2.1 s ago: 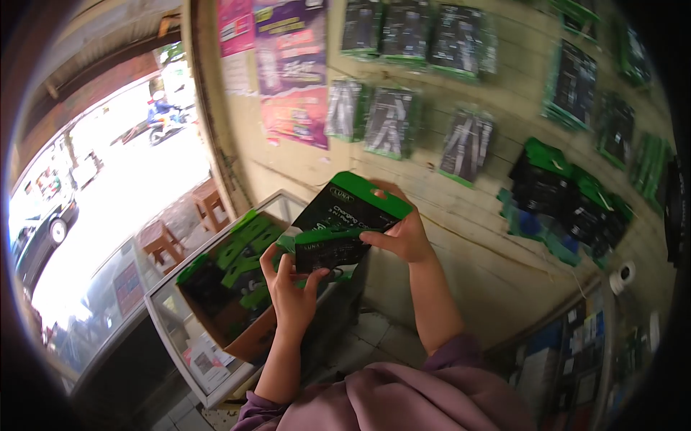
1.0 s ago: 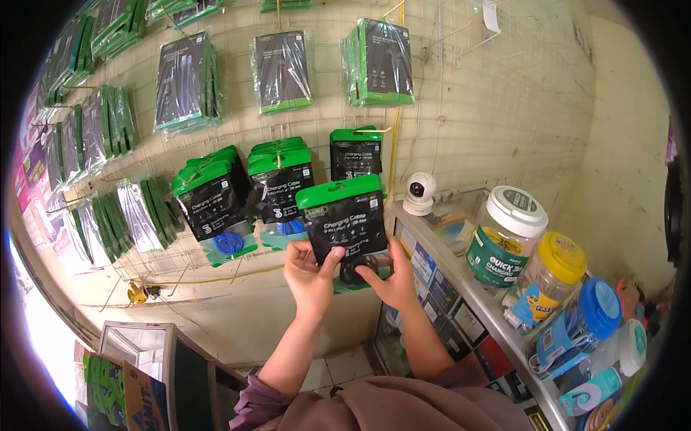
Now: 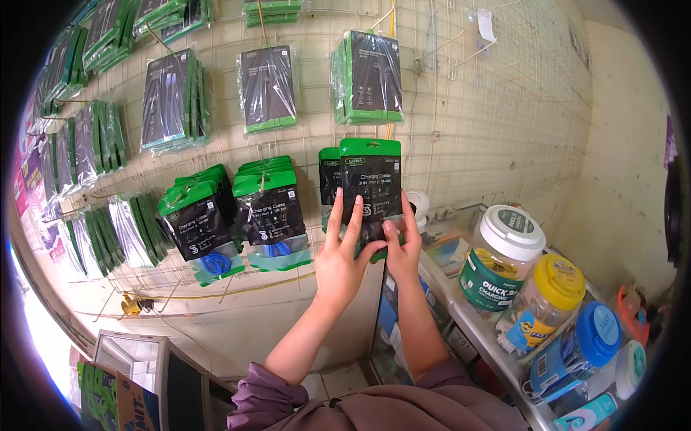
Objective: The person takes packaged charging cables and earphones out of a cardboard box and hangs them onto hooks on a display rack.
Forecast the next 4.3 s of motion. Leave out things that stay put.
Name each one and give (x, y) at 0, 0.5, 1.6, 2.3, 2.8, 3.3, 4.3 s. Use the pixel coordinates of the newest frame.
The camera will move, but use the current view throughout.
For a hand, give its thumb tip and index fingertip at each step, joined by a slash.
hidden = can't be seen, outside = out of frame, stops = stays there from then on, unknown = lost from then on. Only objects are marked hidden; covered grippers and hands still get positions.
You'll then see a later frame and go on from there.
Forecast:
black and green charging cable packs: (371, 194) (366, 200) (204, 240) (204, 240) (204, 240) (204, 240) hidden
black and green charging cable packs: hidden hidden hidden hidden hidden (131, 373) (373, 201)
left hand: (381, 245)/(359, 197) (379, 250)/(354, 199) (120, 379)/(112, 368) unknown
right hand: (383, 225)/(400, 197) (378, 226)/(393, 198) (124, 371)/(117, 360) unknown

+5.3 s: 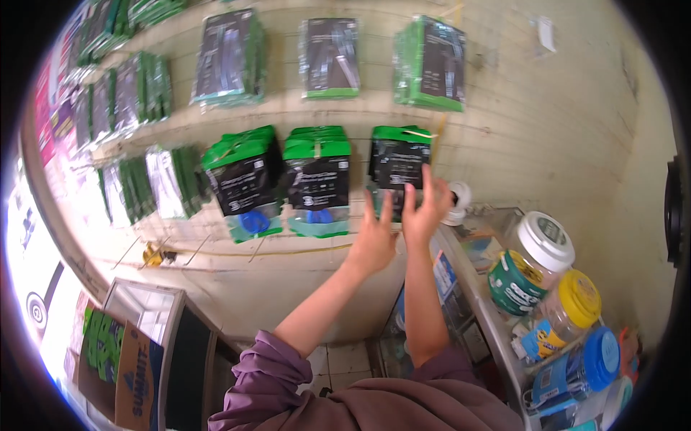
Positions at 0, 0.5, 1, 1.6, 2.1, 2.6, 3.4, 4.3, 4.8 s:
Country Music earphone pack: hidden hidden (104, 361) (123, 364) (85, 341) (122, 339) (111, 286) (136, 259) (136, 255)
left hand: (395, 233)/(387, 193) (227, 354)/(226, 336) (103, 371)/(101, 366) (121, 376)/(117, 370) (57, 336)/(62, 332) (105, 325)/(103, 325) (100, 278)/(96, 277) (126, 277)/(126, 270) (99, 319)/(98, 318)
right hand: (409, 186)/(427, 168) (210, 310)/(209, 293) (107, 351)/(97, 343) (129, 358)/(118, 350) (77, 321)/(76, 311) (114, 323)/(117, 314) (109, 273)/(114, 276) (134, 253)/(139, 249) (100, 311)/(94, 305)

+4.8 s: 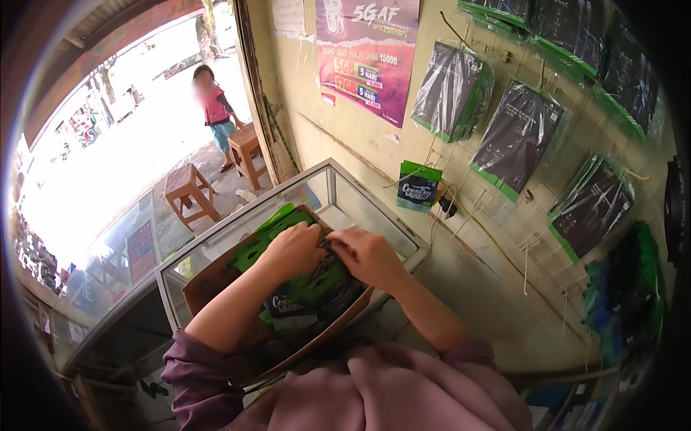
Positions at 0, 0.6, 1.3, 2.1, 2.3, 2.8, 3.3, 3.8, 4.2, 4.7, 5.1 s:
Country Music earphone pack: hidden (319, 285) (386, 247) (373, 208) (390, 196) (423, 176) (423, 176) (423, 176) hidden hidden hidden
Country Music earphone pack: hidden hidden hidden (385, 249) (385, 249) (387, 248) (376, 234) (386, 202) (411, 188) stops
left hand: (319, 248)/(314, 243) (313, 265)/(312, 256) (379, 222)/(374, 209) (367, 181)/(366, 177) (375, 186)/(378, 170) (377, 239)/(381, 230) (366, 216)/(369, 210) (386, 176)/(382, 172) (396, 168)/(398, 160) (292, 255)/(281, 242) (291, 284)/(281, 262)
right hand: (338, 250)/(331, 235) (338, 264)/(334, 248) (412, 232)/(417, 217) (396, 194)/(398, 194) (408, 189)/(410, 190) (403, 251)/(417, 248) (389, 218)/(392, 215) (408, 185)/(410, 185) (426, 177)/(434, 178) (322, 233)/(318, 224) (320, 247)/(317, 245)

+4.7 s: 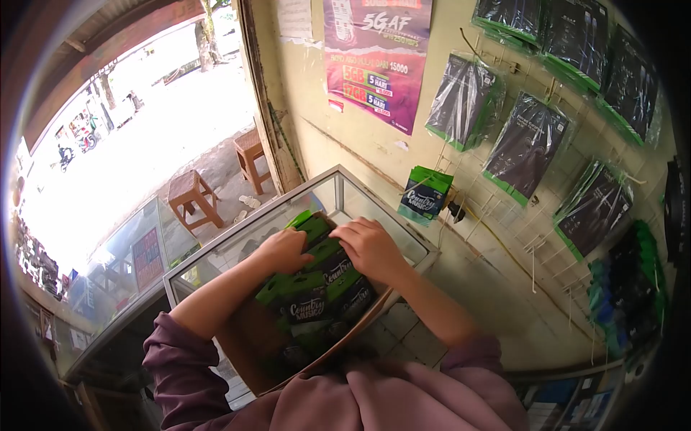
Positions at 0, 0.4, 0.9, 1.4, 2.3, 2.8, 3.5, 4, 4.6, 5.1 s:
Country Music earphone pack: (333, 264) (322, 267) (314, 272) (396, 253) (393, 222) (415, 201) (422, 200) stops
Country Music earphone pack: hidden hidden hidden hidden hidden hidden hidden (326, 269) (409, 278) (458, 292)
left hand: (311, 261)/(299, 249) (311, 290)/(299, 269) (289, 248)/(290, 225) (381, 228)/(368, 211) (392, 192)/(384, 187) (408, 178)/(409, 170) (313, 263)/(308, 249) (313, 276)/(311, 265) (380, 255)/(376, 237) (452, 270)/(450, 263)
right hand: (344, 240)/(340, 231) (338, 253)/(335, 251) (327, 232)/(328, 224) (410, 228)/(412, 203) (412, 203)/(413, 201) (430, 191)/(430, 187) (339, 263)/(329, 256) (338, 260)/(334, 257) (435, 250)/(438, 239) (467, 285)/(477, 271)

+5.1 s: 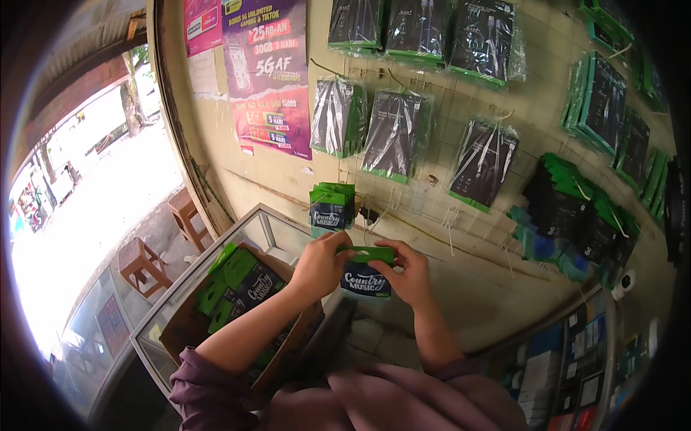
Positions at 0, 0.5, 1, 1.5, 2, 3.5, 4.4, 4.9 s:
Country Music earphone pack: (366, 273) (366, 261) (365, 251) (391, 219) (389, 217) (389, 217) (389, 217) hidden
Country Music earphone pack: hidden hidden hidden hidden hidden (246, 264) (372, 242) (388, 219)
left hand: (350, 254)/(347, 249) (352, 239)/(340, 238) (354, 230)/(345, 225) (385, 214)/(383, 204) (355, 285)/(355, 272) (223, 260)/(214, 250) (364, 243)/(362, 227) (383, 244)/(380, 233)
right hand: (371, 263)/(376, 250) (377, 248)/(379, 244) (377, 237)/(379, 227) (403, 212)/(400, 202) (354, 270)/(357, 258) (252, 256)/(245, 243) (385, 244)/(386, 229) (392, 234)/(399, 217)

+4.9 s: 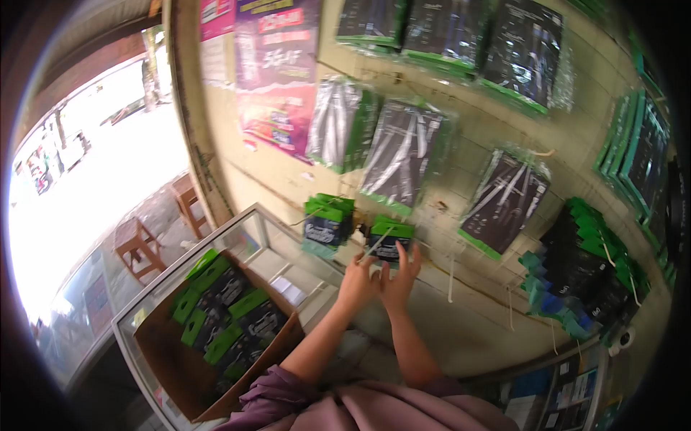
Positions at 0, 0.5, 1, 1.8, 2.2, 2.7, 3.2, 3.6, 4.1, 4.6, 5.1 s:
Country Music earphone pack: hidden (244, 329) (252, 318) (254, 316) (237, 295) (347, 325) (360, 288) (379, 254) (386, 246) stops
left hand: (377, 272)/(376, 259) (221, 320)/(218, 306) (240, 332)/(240, 323) (247, 333)/(244, 326) (219, 296)/(214, 288) (328, 300)/(327, 292) (347, 264)/(343, 254) (372, 241)/(357, 227) (365, 284)/(370, 271) (210, 361)/(206, 350) (213, 363)/(205, 340)
right hand: (388, 263)/(399, 245) (237, 298)/(223, 286) (263, 305)/(258, 303) (272, 310)/(265, 307) (251, 286)/(250, 275) (366, 308)/(370, 304) (381, 265)/(385, 258) (397, 242)/(398, 239) (375, 280)/(386, 270) (222, 336)/(217, 328) (237, 345)/(232, 331)

